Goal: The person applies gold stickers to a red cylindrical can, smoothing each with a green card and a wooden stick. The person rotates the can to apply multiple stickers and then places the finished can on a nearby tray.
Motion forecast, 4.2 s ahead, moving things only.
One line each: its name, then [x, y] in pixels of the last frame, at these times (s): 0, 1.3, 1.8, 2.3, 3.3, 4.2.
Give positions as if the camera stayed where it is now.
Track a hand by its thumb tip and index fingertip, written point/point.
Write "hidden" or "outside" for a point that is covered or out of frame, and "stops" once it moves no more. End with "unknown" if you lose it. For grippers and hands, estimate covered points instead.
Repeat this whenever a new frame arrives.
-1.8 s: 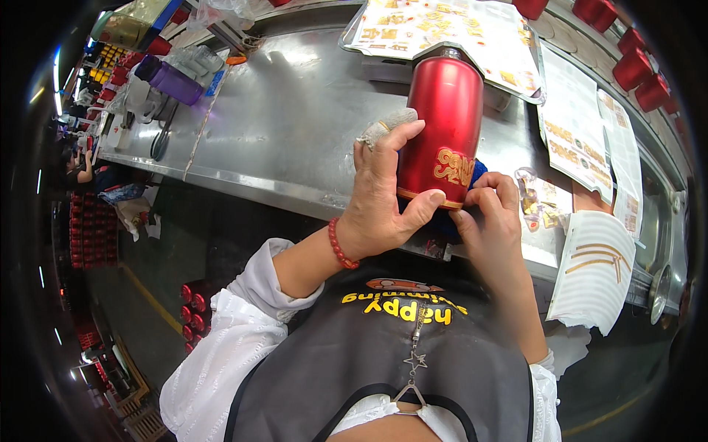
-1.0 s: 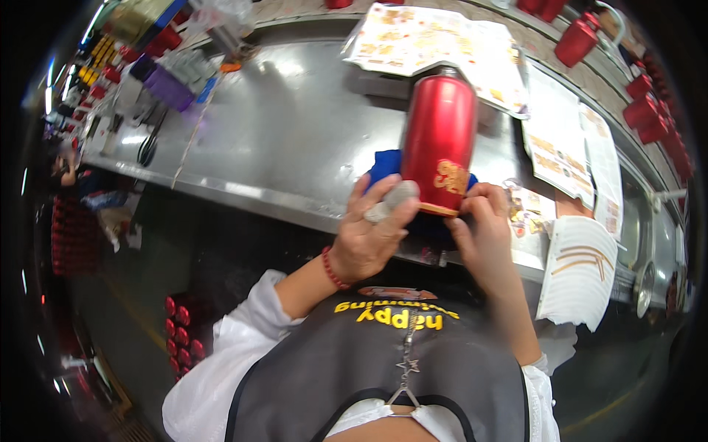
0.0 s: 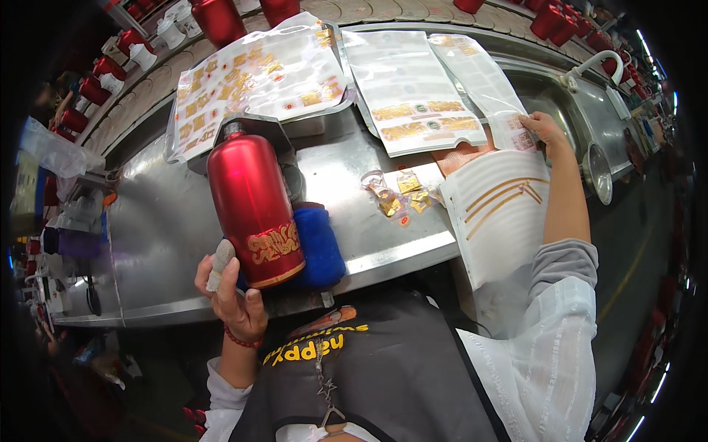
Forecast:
square gold sticker: hidden hidden hidden [362, 112] [254, 222] [260, 194]
left hand: [255, 289]/[233, 260] [267, 252]/[243, 230] [301, 268]/[233, 220] [303, 265]/[230, 208] [229, 243]/[209, 201] [258, 196]/[224, 157]
right hand: [518, 116]/[524, 123] [535, 54]/[533, 50] [427, 71]/[433, 68] [368, 105]/[378, 97] [264, 205]/[270, 189] [281, 208]/[254, 170]

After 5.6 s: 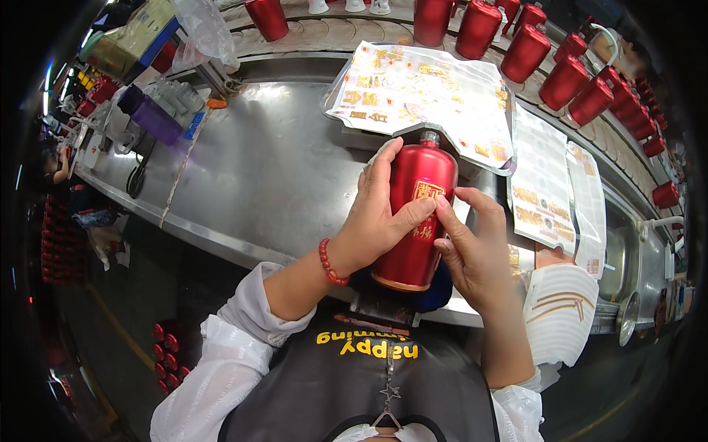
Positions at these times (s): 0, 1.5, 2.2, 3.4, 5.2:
left hand: [429, 203]/[395, 146] [406, 213]/[388, 163] [392, 191]/[393, 155] [409, 201]/[391, 155] [372, 250]/[372, 186]
right hand: [437, 243]/[438, 201] [496, 96]/[501, 97] [455, 186]/[465, 190] [440, 189]/[454, 186] [429, 280]/[428, 268]

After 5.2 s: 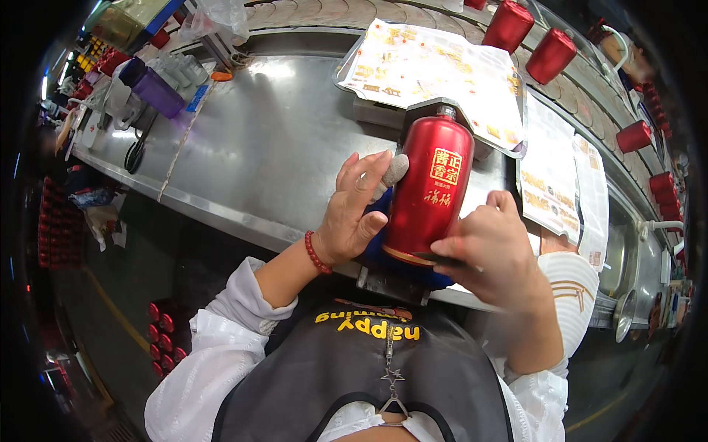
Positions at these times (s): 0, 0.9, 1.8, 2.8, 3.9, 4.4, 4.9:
red cylindrical can: [429, 188] [425, 187] [224, 277] [188, 326] hidden hidden hidden
square gold sticker: [444, 177] [430, 178] [236, 278] hidden hidden hidden hidden
green card: [440, 260] [499, 108] hidden hidden hidden hidden hidden
left hand: [387, 222]/[387, 157] [420, 99]/[442, 124] [162, 261]/[172, 245] [184, 318]/[184, 329] [436, 146]/[437, 141] [438, 152]/[436, 134] [436, 155]/[433, 134]
right hand: [443, 256]/[444, 242] [499, 113]/[498, 96] [536, 126]/[541, 119] [578, 99]/[585, 87] [486, 139]/[453, 145] [505, 113]/[485, 100] [525, 105]/[536, 110]

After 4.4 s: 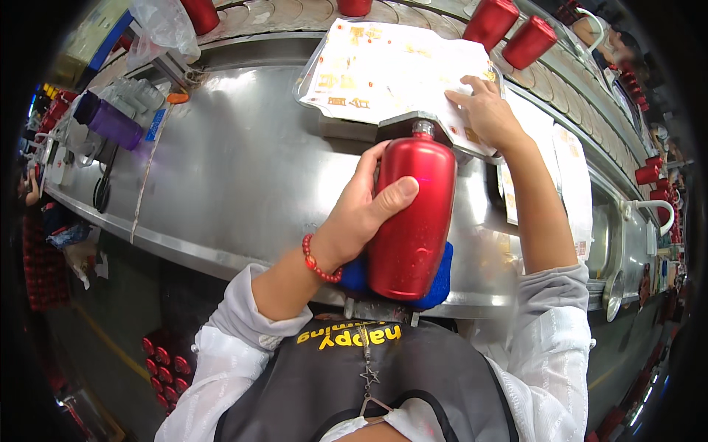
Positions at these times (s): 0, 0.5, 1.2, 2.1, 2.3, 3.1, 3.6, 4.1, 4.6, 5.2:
gold two-character sticker: hidden hidden [516, 161] [499, 254] [451, 246] [420, 210] stops
left hand: [413, 179]/[407, 148] [411, 181]/[404, 148] [402, 287]/[368, 200] [398, 281]/[367, 199] [398, 284]/[364, 200] [404, 211]/[379, 143] [416, 221]/[383, 147] [414, 215]/[382, 146] [418, 225]/[381, 145] [414, 224]/[379, 150]
right hand: [478, 109]/[456, 96] [497, 96]/[509, 100] [545, 157]/[548, 159] [521, 250]/[537, 250] [479, 215]/[494, 212] [425, 166]/[443, 158] [423, 167]/[441, 156] [420, 165]/[442, 154] [420, 166]/[438, 155] [420, 153]/[432, 142]

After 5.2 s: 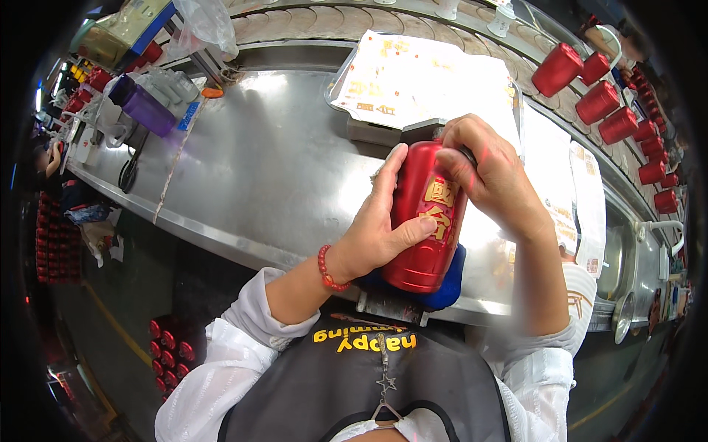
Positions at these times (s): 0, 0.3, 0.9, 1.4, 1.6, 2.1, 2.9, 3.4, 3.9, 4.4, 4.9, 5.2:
left hand: [432, 222]/[404, 153] [428, 190]/[407, 140] [431, 190]/[412, 143] [434, 216]/[406, 144] [429, 193]/[408, 140] [435, 152]/[429, 141] [441, 146]/[450, 127] [438, 153]/[440, 144] [438, 154]/[439, 145] [439, 156]/[439, 146] [438, 166]/[451, 144] [427, 229]/[445, 185]
right hand: [441, 155]/[452, 147] [482, 164]/[485, 140] [460, 198]/[474, 156] [445, 219]/[477, 162] [440, 224]/[476, 160] stops

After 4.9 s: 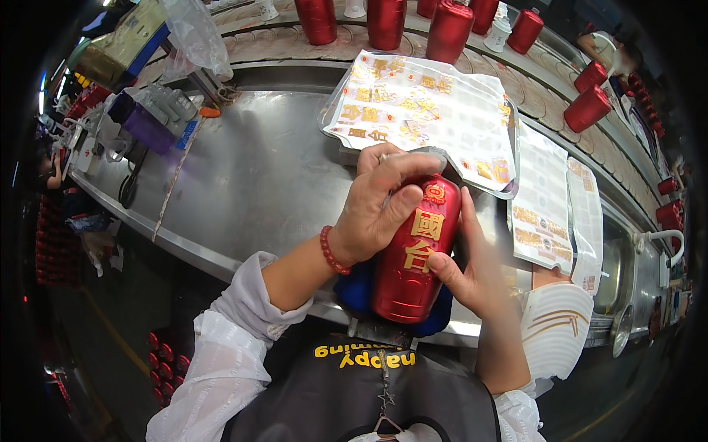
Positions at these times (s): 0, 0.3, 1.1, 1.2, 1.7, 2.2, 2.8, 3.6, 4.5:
gold two-character sticker: [424, 240] [422, 240] [427, 243] [425, 245] [423, 237] [424, 238] [425, 243] [440, 230] [408, 223]
green card: hidden hidden [461, 256] [463, 256] [470, 232] [460, 277] [487, 248] [476, 219] hidden
left hand: [425, 199]/[440, 175] [414, 261]/[433, 217] [419, 270]/[449, 213] [415, 282]/[446, 234] [391, 278]/[405, 238] [429, 212]/[431, 155] [418, 281]/[449, 233] [406, 309]/[382, 227] [389, 305]/[367, 227]
right hand: [427, 260]/[465, 188] [429, 258]/[468, 188] [469, 235]/[464, 233] [471, 235]/[465, 234] [458, 237]/[467, 226] [457, 277]/[468, 263] [486, 238]/[489, 233] [454, 242]/[459, 224] [568, 233]/[561, 220]

